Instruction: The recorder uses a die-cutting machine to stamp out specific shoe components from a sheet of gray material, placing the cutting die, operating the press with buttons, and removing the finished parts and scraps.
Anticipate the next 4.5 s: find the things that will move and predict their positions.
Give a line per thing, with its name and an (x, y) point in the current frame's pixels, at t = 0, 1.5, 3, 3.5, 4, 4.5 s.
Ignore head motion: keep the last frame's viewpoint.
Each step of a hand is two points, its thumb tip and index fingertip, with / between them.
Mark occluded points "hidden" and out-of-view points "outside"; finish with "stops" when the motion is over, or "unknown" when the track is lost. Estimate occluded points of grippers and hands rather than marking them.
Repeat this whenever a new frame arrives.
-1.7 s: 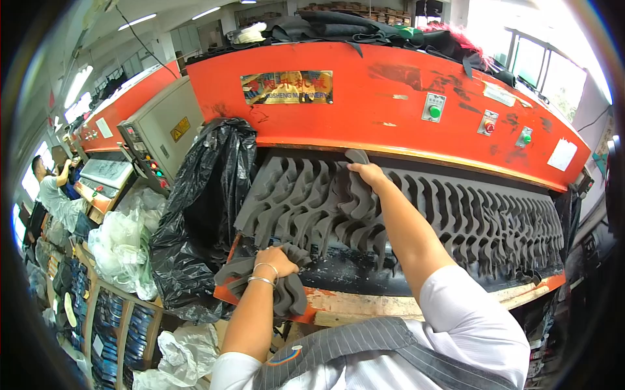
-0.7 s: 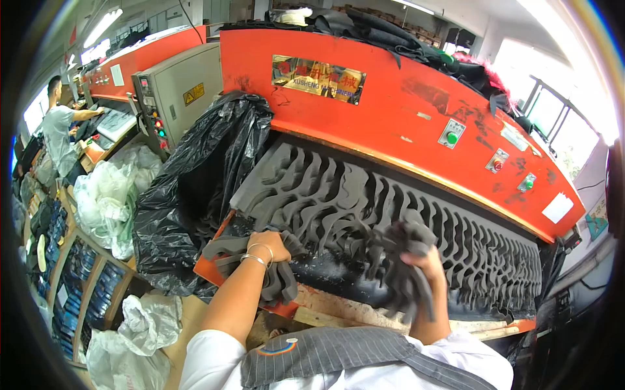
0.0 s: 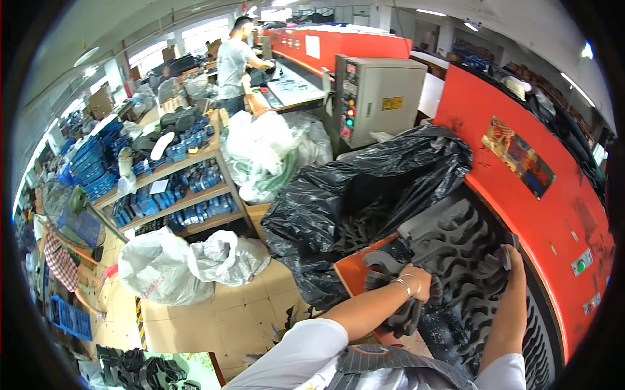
bundle of gray foam strips: (398, 288) (395, 268) hidden hidden hidden hidden
bundle of wavy gray foam scraps: (494, 265) (506, 327) hidden hidden hidden hidden
right hand: (505, 245)/(501, 247) (499, 263)/(493, 256) unknown

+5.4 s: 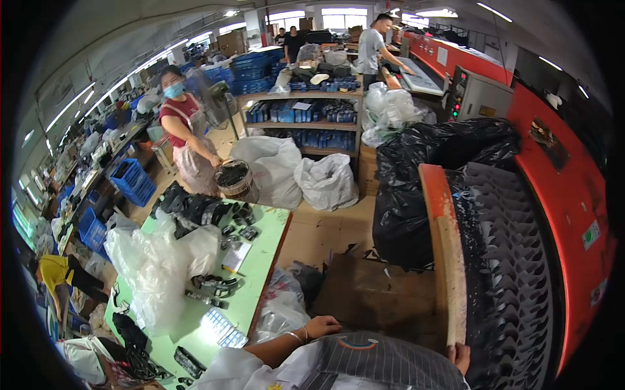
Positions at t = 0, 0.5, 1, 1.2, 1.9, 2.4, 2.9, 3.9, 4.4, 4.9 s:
black trash bag: (425, 171) (425, 171) (425, 171) (425, 171) (425, 171) (425, 171) (425, 171) (440, 169) (451, 150) (475, 144)
left hand: (339, 327)/(337, 326) (391, 307)/(386, 306) (402, 286)/(400, 285) (406, 269)/(401, 268) (420, 178)/(425, 167) (462, 223)/(466, 222) (461, 238)/(462, 239) (404, 167)/(399, 175) (395, 147)/(387, 141) (465, 182)/(467, 173)
right hand: (453, 348)/(456, 348) (453, 344)/(454, 346) (455, 339)/(455, 342) (460, 319)/(459, 324) (451, 299)/(449, 304) (451, 302)/(449, 306) (458, 302)/(455, 306) (455, 303)/(449, 307) (446, 291)/(445, 297) outside

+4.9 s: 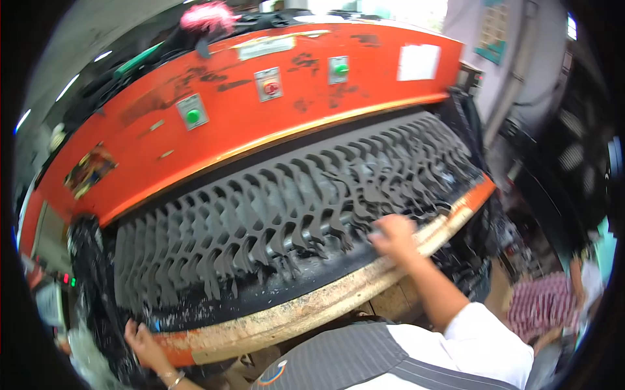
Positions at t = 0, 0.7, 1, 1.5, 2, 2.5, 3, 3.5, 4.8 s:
large gray foam sheet: (298, 205) (298, 205) (298, 205) (288, 202) (305, 203) (306, 211) (299, 235) (301, 225) (299, 225)
curved metal cutting die: hidden (382, 255) (363, 269) (363, 269) (363, 269) (363, 269) hidden hidden hidden
silvery tape-wrapped pad: hidden hidden hidden hidden hidden hidden (280, 167) (280, 167) (273, 154)
left hand: (139, 326)/(129, 320) (272, 298)/(270, 302) (264, 302)/(261, 305) (197, 198)/(196, 200) (193, 181)/(197, 186) (205, 190)/(206, 200) (213, 251)/(216, 258) (241, 277)/(248, 293) (272, 156)/(247, 165)
right hand: (373, 238)/(378, 225) (404, 232)/(392, 222) (374, 174)/(367, 169) (359, 150)/(371, 158) (364, 120)/(361, 132) (368, 135)/(367, 142) (401, 174)/(405, 185) (414, 258)/(413, 256) (383, 281)/(383, 262)

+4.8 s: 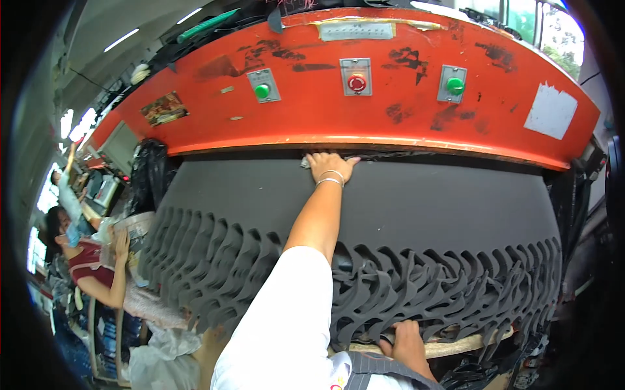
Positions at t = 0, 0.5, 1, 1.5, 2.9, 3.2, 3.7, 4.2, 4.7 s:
curved metal cutting die: hidden (388, 348) (412, 213) (382, 188) (334, 269) (346, 269) (331, 248) (289, 226) (221, 258)
white paper slip: hidden hidden hidden hidden hidden hidden hidden (335, 260) (282, 283)
left hand: (357, 157)/(330, 155) (334, 226)/(326, 201) (352, 278)/(356, 251) (354, 291)/(357, 274) (344, 288)/(341, 251) (357, 286)/(360, 248) (338, 260)/(313, 237) (292, 237)/(330, 232) (225, 262)/(258, 251)
right hand: (381, 344)/(395, 329) (416, 347)/(432, 332) (427, 238)/(429, 239) (391, 215)/(410, 206) (336, 140)/(354, 113) (449, 16)/(466, 10) (499, 41)/(492, 39) (375, 267)/(366, 260) (308, 285)/(308, 284)

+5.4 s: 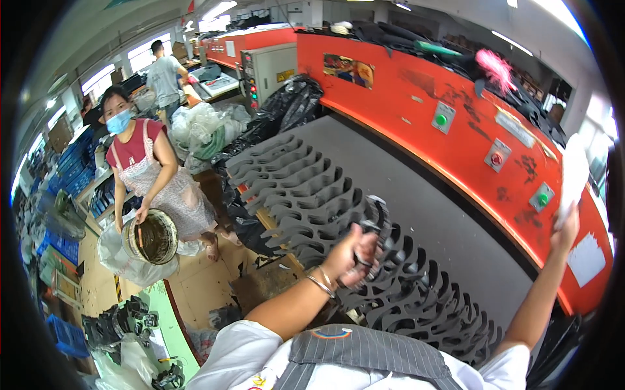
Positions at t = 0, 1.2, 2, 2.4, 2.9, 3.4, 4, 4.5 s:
large gray foam sheet: (391, 239) (391, 239) (391, 239) (391, 239) (391, 239) (391, 239) (498, 310) (497, 263)
curved metal cutting die: (371, 237) (413, 296) outside (531, 377) (538, 335) (539, 331) (540, 317) (547, 314)
orange sliding press table with wooden edge: hidden hidden (382, 337) (382, 337) (382, 337) (382, 337) (425, 351) (476, 301)
left hand: (350, 225)/(381, 237) (431, 302)/(430, 309) (444, 380)/(449, 374) (435, 360)/(435, 353) (419, 364)/(424, 353) (395, 346)/(401, 342) (438, 344)/(440, 332) (435, 169)/(423, 156)
right hand: (573, 202)/(567, 201) (431, 336)/(440, 322) outside outside/(525, 389) (523, 357)/(535, 348) (523, 356)/(535, 348) (531, 337)/(542, 327) (534, 274)/(539, 268)

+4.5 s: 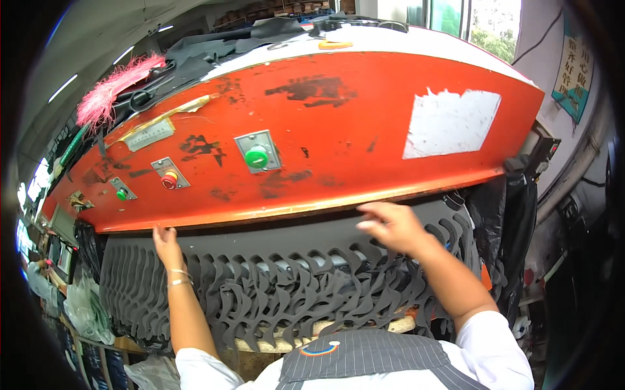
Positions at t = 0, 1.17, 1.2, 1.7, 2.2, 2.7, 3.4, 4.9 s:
large gray foam sheet: (283, 273) (325, 260) (324, 262) (299, 250) (320, 275) (366, 286) stops
curved metal cutting die: (453, 201) (453, 201) (453, 201) (453, 201) (453, 201) (457, 224) (507, 330) (444, 237)
orange sliding press table with wooden edge: (288, 338) (333, 313) (333, 313) (321, 307) (336, 351) (412, 379) hidden hidden
left hand: (169, 228)/(157, 223) (341, 333)/(337, 311) (340, 332)/(336, 311) (332, 314)/(330, 298) (342, 364)/(338, 351) (401, 366)/(399, 352) (499, 344)/(505, 320) (425, 263)/(429, 238)
right hand: (362, 227)/(365, 210) (368, 336)/(371, 310) (369, 333)/(370, 308) (366, 302)/(366, 292) (419, 298)/(420, 287) (469, 226)/(465, 229) (484, 364)/(487, 352) (447, 277)/(451, 254)

